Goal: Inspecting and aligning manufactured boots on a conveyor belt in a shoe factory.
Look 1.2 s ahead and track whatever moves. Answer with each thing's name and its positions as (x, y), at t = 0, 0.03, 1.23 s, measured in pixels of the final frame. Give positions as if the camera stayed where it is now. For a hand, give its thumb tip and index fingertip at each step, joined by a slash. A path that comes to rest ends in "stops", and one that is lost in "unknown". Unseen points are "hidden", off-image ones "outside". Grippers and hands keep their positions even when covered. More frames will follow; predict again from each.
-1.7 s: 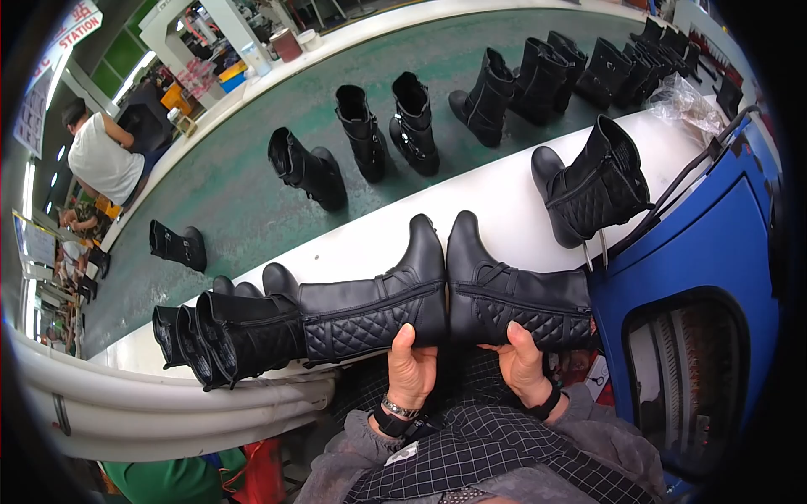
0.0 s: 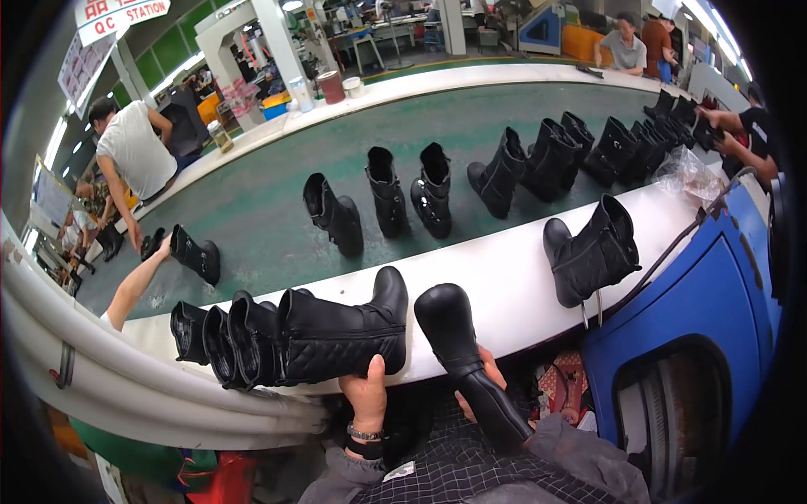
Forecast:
black quilted boot: (469, 365) (470, 366) (709, 46)
left hand: (378, 358)/(361, 342) (379, 357)/(362, 341) (375, 344)/(345, 320)

